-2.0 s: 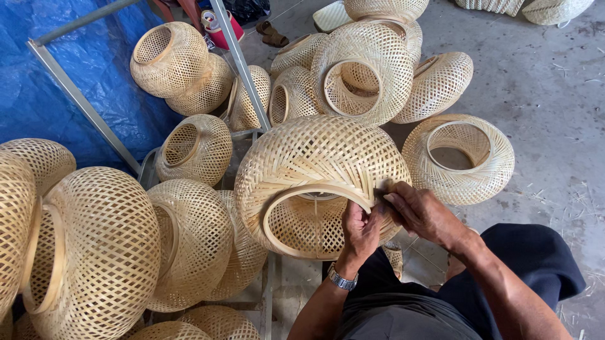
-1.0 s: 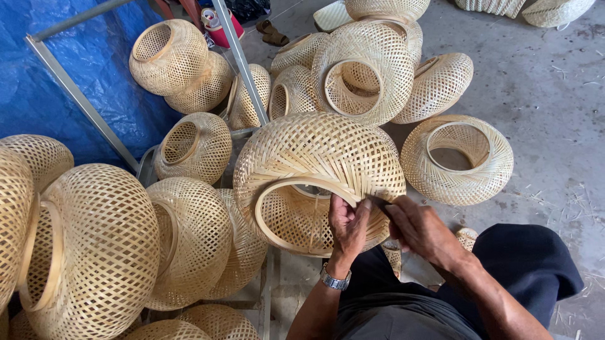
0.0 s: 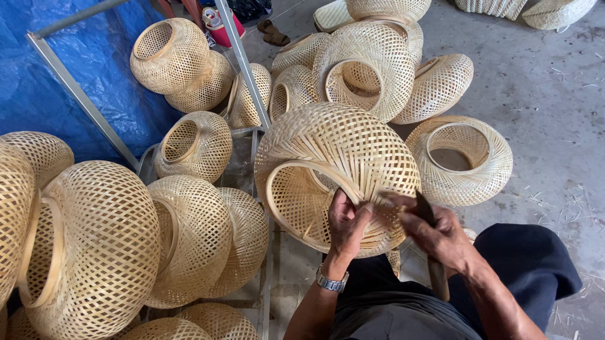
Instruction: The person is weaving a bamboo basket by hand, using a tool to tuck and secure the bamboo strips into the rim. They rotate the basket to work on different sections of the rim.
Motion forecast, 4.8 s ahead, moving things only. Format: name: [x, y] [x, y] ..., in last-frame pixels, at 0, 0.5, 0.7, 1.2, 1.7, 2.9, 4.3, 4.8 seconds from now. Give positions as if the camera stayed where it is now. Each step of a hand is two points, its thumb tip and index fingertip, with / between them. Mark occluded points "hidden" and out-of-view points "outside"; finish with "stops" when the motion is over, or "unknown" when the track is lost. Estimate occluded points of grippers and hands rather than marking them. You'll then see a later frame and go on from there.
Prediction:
knife with wooden handle: [431, 246] [416, 254] [415, 256] [413, 257] [432, 246] [481, 232] [469, 214] [457, 227]
left hand: [368, 206]/[364, 194] [372, 205]/[363, 188] [372, 206]/[364, 188] [371, 204]/[367, 191] [370, 204]/[361, 190] [385, 208]/[368, 182] [374, 203]/[359, 181] [336, 195]/[343, 177]
right hand: [402, 219]/[392, 201] [387, 236]/[384, 190] [387, 237]/[383, 191] [387, 239]/[380, 196] [408, 223]/[406, 190] [412, 216]/[401, 175] [451, 183]/[453, 160] [428, 199]/[432, 187]

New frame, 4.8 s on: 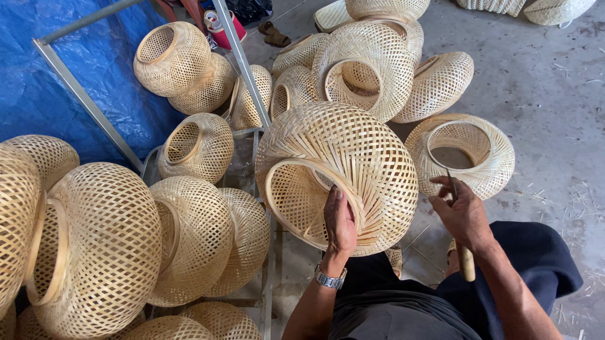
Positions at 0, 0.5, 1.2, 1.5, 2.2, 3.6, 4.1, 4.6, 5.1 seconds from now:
round woven bamboo basket: [337, 178] [339, 178] [344, 174] [339, 169] [333, 172] [327, 167] stops
knife with wooden handle: [459, 225] [441, 231] [444, 230] [443, 237] [428, 253] [417, 245] [412, 236] stops
left hand: [337, 193]/[345, 176] [369, 199]/[365, 188] [341, 165]/[344, 162] [352, 172]/[355, 161] [370, 191]/[365, 173] [373, 192]/[367, 183] stops
right hand: [431, 197]/[434, 185] [401, 210]/[418, 169] [410, 207]/[423, 177] [410, 210]/[418, 180] [398, 225]/[408, 202] [396, 215]/[389, 222] [393, 204]/[389, 218] [392, 203]/[386, 214] [391, 206]/[387, 219]

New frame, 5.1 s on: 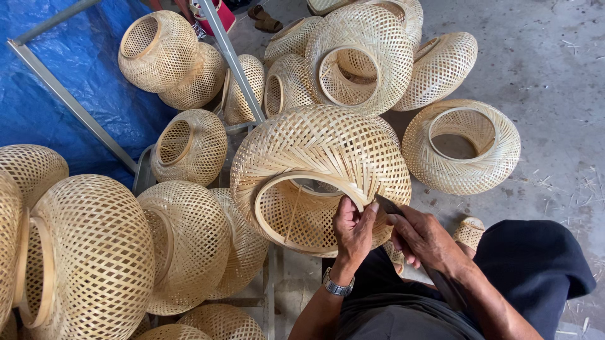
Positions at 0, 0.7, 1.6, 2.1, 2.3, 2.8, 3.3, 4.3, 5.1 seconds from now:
knife with wooden handle: [422, 251] [422, 252] [408, 261] [411, 260] [410, 260] [405, 261] [402, 259] [424, 252] [408, 259]
left hand: [375, 204]/[368, 194] [357, 203]/[359, 195] [352, 205]/[358, 192] [363, 201]/[361, 196] stops
right hand: [392, 218]/[389, 230] [394, 229]/[393, 215] [380, 246]/[376, 198] [383, 240]/[374, 202] [382, 241]/[373, 202] [378, 246]/[371, 201] [375, 243]/[368, 199] [391, 229]/[393, 196] [379, 240]/[374, 194]

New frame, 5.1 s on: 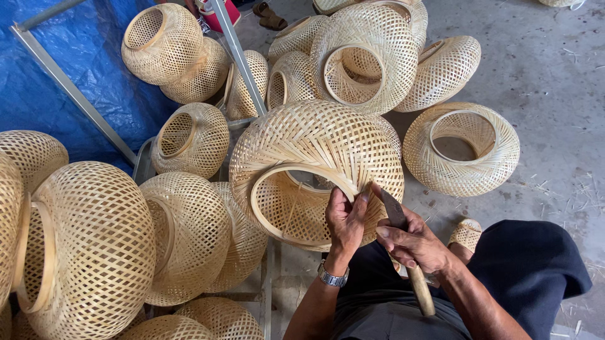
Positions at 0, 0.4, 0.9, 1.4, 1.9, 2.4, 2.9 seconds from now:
knife with wooden handle: [407, 251] [408, 252] [414, 251] [421, 226] [419, 226] [433, 235] [446, 228]
left hand: [365, 194]/[360, 188] [367, 196]/[361, 185] [355, 202]/[351, 185] [337, 192]/[344, 177] [338, 192]/[346, 192] [363, 197]/[360, 188] [371, 197]/[369, 185]
right hand: [380, 232]/[376, 188] [385, 232]/[377, 191] [390, 232]/[380, 197] [374, 223]/[355, 194] [380, 223]/[360, 199] [397, 220]/[394, 184] [389, 218]/[383, 180]

